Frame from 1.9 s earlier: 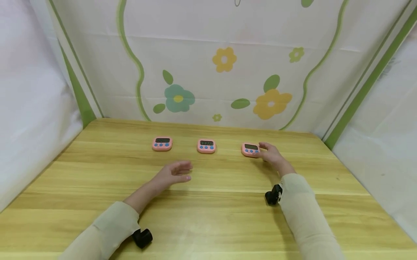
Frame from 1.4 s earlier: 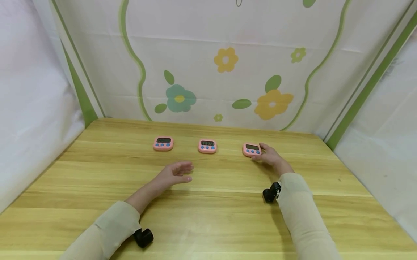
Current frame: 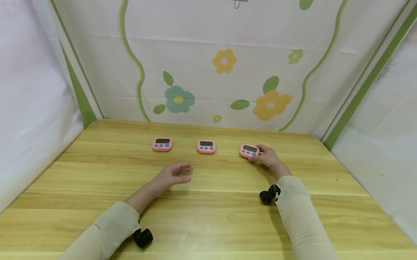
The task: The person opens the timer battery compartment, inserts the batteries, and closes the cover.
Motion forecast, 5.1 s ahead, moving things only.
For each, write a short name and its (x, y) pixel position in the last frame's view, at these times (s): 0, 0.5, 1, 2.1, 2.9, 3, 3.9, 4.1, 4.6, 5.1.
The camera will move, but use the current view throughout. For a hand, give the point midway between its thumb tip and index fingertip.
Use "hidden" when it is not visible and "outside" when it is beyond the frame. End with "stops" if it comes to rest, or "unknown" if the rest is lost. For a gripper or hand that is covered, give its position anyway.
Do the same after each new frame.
pink digital timer: (249, 151) (243, 149) (234, 153) (210, 172) (207, 176) (207, 175) (207, 174) (208, 176) (207, 179) (208, 182)
left hand: (190, 172) (190, 172) (190, 170) (200, 173) (201, 176) (201, 176) (200, 173) (200, 174) (200, 175) (203, 179)
right hand: (252, 153) (245, 152) (236, 155) (213, 174) (210, 178) (211, 177) (214, 172) (214, 171) (213, 174) (213, 178)

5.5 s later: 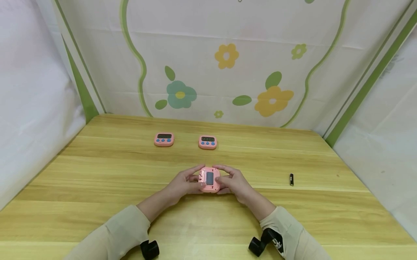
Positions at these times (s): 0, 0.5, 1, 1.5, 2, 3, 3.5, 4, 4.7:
pink battery cover: (218, 179) (217, 180) (218, 180) (217, 178) (219, 176) (221, 171) (230, 160) (237, 153) (235, 157)
right hand: (214, 174) (214, 176) (214, 177) (214, 173) (216, 174) (225, 167) (235, 158) (243, 152) (242, 156)

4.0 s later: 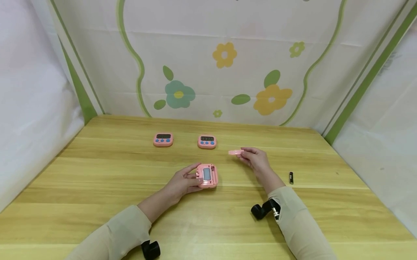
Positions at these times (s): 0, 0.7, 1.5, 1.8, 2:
right hand: (242, 151) (241, 155) (241, 154) (245, 151) (251, 151)

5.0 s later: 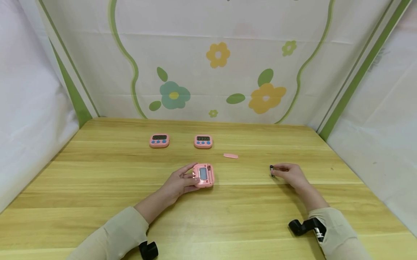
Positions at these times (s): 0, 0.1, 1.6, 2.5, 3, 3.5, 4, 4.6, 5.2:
small black battery: (272, 171) (270, 170) (268, 166) (242, 155) (234, 158) (233, 161) (226, 167) (216, 170) (212, 172)
right hand: (274, 169) (272, 169) (271, 169) (245, 156) (236, 157) (232, 157) (224, 163) (214, 167) (210, 174)

